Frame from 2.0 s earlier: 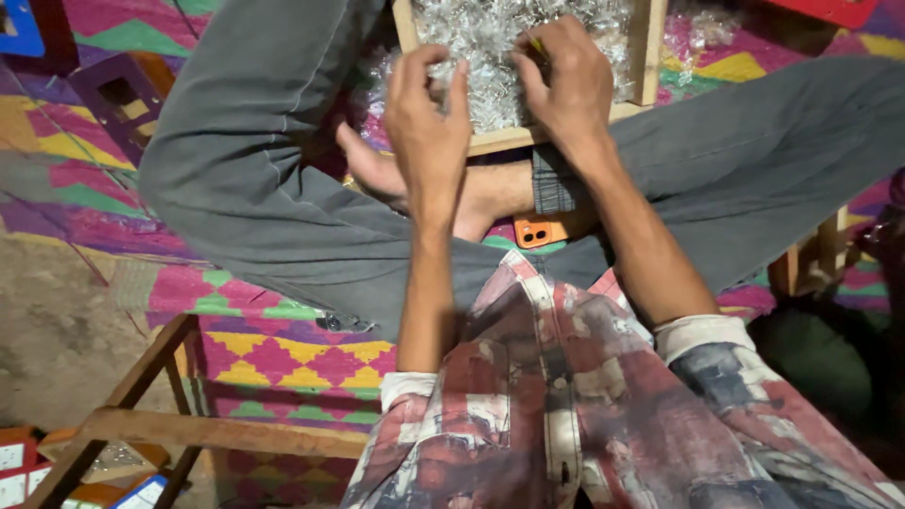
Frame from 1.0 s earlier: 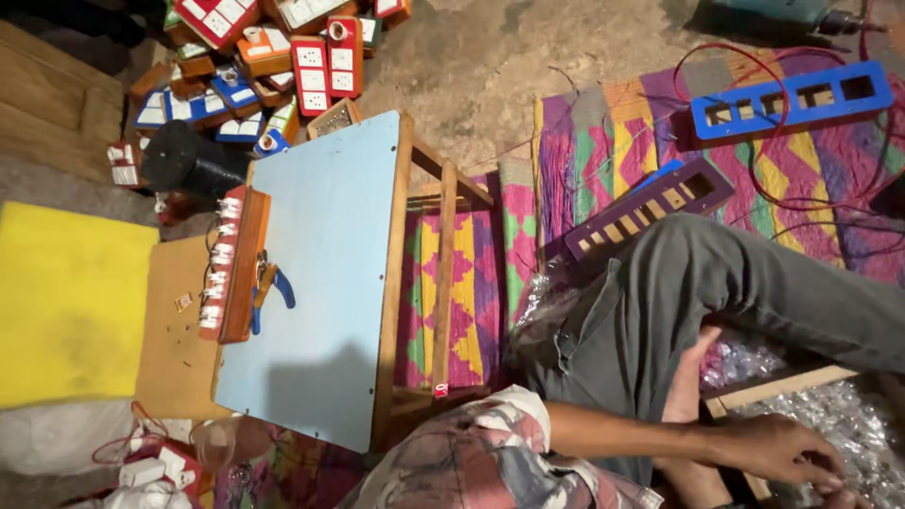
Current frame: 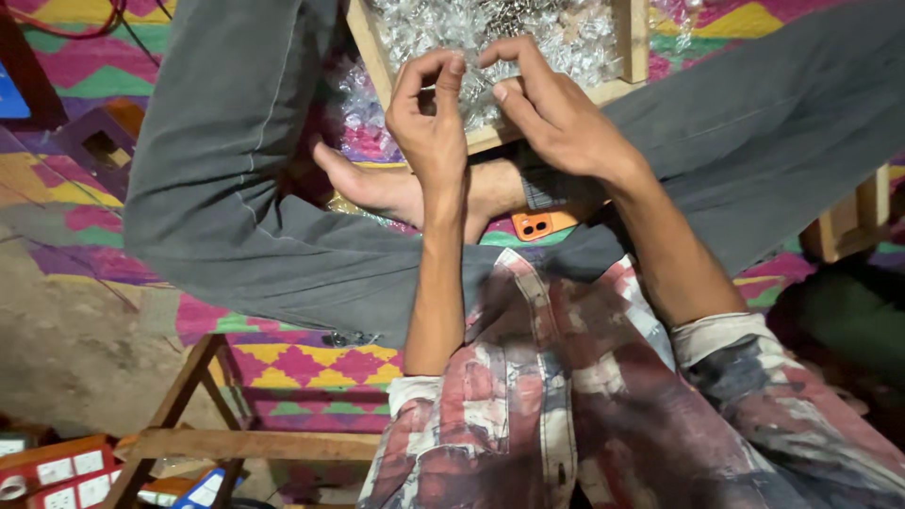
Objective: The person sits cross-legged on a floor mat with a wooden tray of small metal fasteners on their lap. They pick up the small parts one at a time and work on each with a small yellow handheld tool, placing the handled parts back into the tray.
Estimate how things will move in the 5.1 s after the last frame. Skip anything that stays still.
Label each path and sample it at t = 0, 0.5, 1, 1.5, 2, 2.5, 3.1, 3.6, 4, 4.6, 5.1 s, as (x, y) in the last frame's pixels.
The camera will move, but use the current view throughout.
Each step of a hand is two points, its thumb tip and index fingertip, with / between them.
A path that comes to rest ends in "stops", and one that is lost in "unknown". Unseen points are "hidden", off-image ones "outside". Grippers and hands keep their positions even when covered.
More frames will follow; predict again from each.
small yellow screwdriver: hidden hidden (621, 81) (540, 72) (542, 66) (533, 74) hidden hidden hidden (535, 58) (537, 62)
small clear fastener packet: (471, 65) (470, 65) (477, 68) (480, 67) (481, 62) (476, 79) (510, 51) (502, 59) (496, 64) (485, 74) (489, 83)
left hand: (458, 60)/(455, 60) (465, 72)/(462, 61) (471, 73)/(477, 65) (474, 75)/(470, 67) (475, 72)/(472, 70) (471, 83)/(463, 88) (507, 69)/(493, 49) outside (484, 8)/outside (477, 71)/(475, 73) (474, 82)/(476, 80)
right hand: (501, 91)/(492, 57) (497, 86)/(492, 74) outside/(669, 3) (497, 78)/(499, 68) (498, 69)/(506, 57) (490, 84)/(492, 68) (523, 43)/(534, 40) outside outside (497, 72)/(500, 56) (505, 76)/(507, 71)

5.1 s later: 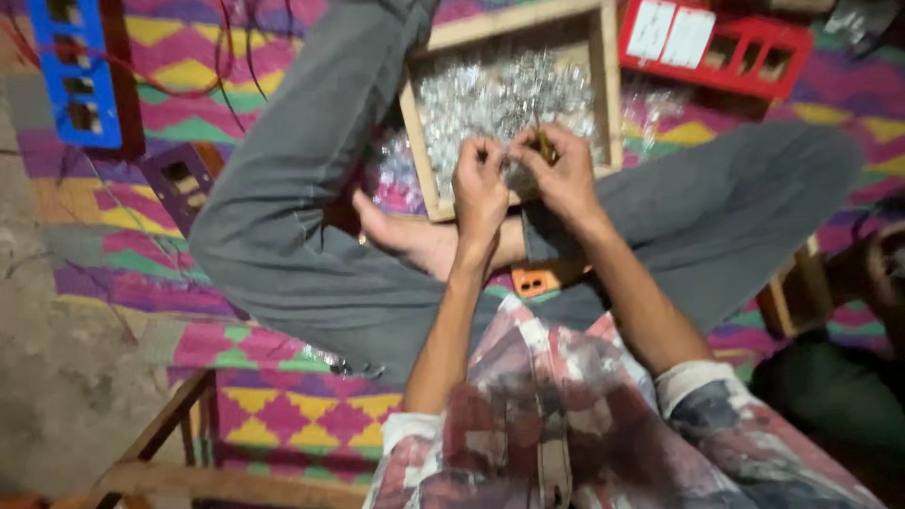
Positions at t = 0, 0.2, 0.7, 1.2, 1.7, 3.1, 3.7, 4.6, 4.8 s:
small yellow screwdriver: (544, 146) (538, 155) (541, 150) (544, 143) (540, 146) (541, 141) (544, 144) (502, 154) (529, 132)
small clear fastener packet: (505, 158) (495, 159) (502, 155) (504, 147) (497, 148) (499, 143) (503, 150) (406, 145) hidden
left hand: (492, 157)/(495, 155) (483, 156)/(478, 154) (484, 168)/(487, 155) (495, 149)/(476, 148) (492, 149)/(487, 150) (496, 143)/(485, 133) (494, 143)/(491, 149) (421, 141)/(407, 128) (464, 140)/(455, 132)
right hand: (518, 154)/(519, 151) (505, 162)/(508, 157) (515, 156)/(517, 152) (512, 147)/(515, 146) (509, 152)/(510, 145) (510, 146)/(513, 137) (515, 145)/(520, 145) (492, 170)/(499, 154) (512, 140)/(522, 131)

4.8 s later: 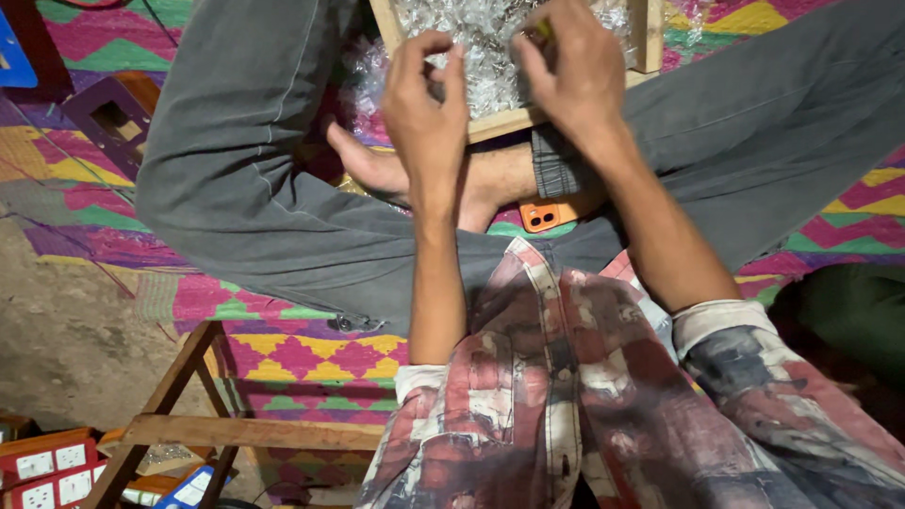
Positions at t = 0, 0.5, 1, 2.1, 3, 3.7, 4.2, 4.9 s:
small yellow screwdriver: (540, 31) (554, 48) (559, 42) (563, 44) hidden hidden (562, 48) (537, 61)
small clear fastener packet: hidden (502, 45) (509, 48) (508, 53) (477, 43) (560, 92) (497, 47) (499, 51)
left hand: (456, 50)/(444, 39) (493, 45)/(489, 36) (491, 56)/(493, 48) (518, 57)/(513, 35) (472, 47)/(466, 40) (523, 80)/(541, 70) (484, 53)/(476, 41) (488, 53)/(487, 51)
right hand: (519, 44)/(531, 31) (512, 54)/(518, 29) (521, 43)/(530, 45) (521, 49)/(528, 56) (507, 69)/(492, 43) outside (517, 50)/(511, 38) (509, 60)/(522, 45)

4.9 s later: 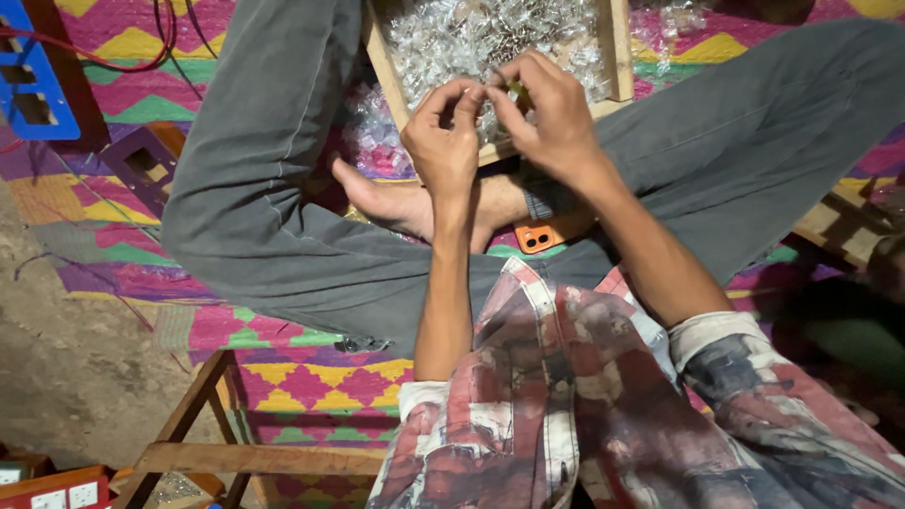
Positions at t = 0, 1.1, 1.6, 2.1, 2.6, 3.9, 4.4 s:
small yellow screwdriver: (518, 92) (536, 86) (527, 89) (533, 83) (528, 89) (580, 45) hidden
left hand: (474, 87)/(474, 87) (468, 88)/(472, 74) (472, 91)/(468, 88) (476, 89)/(471, 84) (470, 98)/(466, 97) (404, 101)/(395, 102) (406, 99)/(380, 79)
right hand: (493, 92)/(503, 78) (493, 89)/(497, 71) (487, 96)/(486, 79) (494, 88)/(492, 76) (491, 99)/(487, 82) (545, 33)/(548, 14) (484, 73)/(483, 40)

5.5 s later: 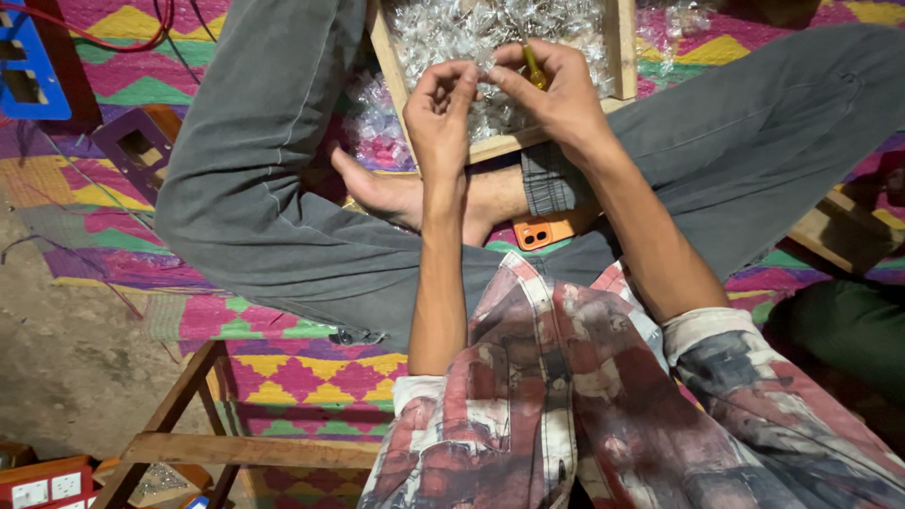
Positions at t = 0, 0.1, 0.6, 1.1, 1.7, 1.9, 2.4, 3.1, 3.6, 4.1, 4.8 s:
small clear fastener packet: (484, 73) (488, 70) (497, 78) (481, 86) (491, 72) (484, 76) (495, 71) (475, 72) (474, 79) (468, 83) (492, 83)
left hand: (474, 73)/(473, 69) (482, 76)/(476, 72) (488, 81)/(469, 74) (468, 88)/(454, 94) (483, 74)/(480, 67) (477, 77)/(476, 74) (493, 79)/(487, 72) (467, 73)/(466, 67) (458, 85)/(464, 74) (449, 98)/(453, 76) (486, 89)/(491, 86)
right hand: (496, 74)/(495, 64) (497, 72)/(497, 68) (503, 75)/(512, 76) (495, 89)/(490, 75) (498, 75)/(501, 73) (495, 82)/(496, 71) (500, 77)/(510, 63) (501, 83)/(488, 67) (494, 94)/(483, 67) (483, 96)/(485, 87) (502, 85)/(506, 73)

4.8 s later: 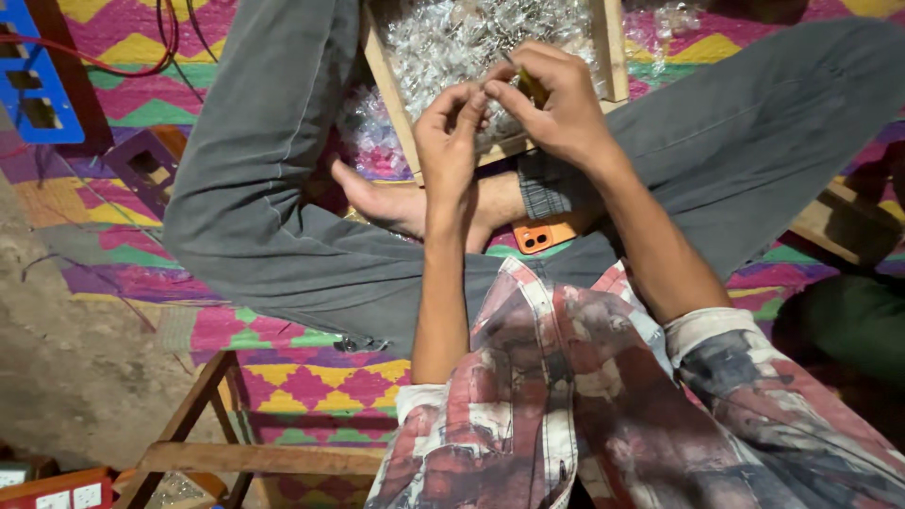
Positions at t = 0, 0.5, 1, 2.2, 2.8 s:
small yellow screwdriver: (530, 85) (539, 77) (547, 70) (527, 82) (533, 78)
right hand: (492, 91)/(496, 80) (696, 0)/outside (517, 58)/(515, 52) (487, 92)/(492, 85) (492, 88)/(503, 88)

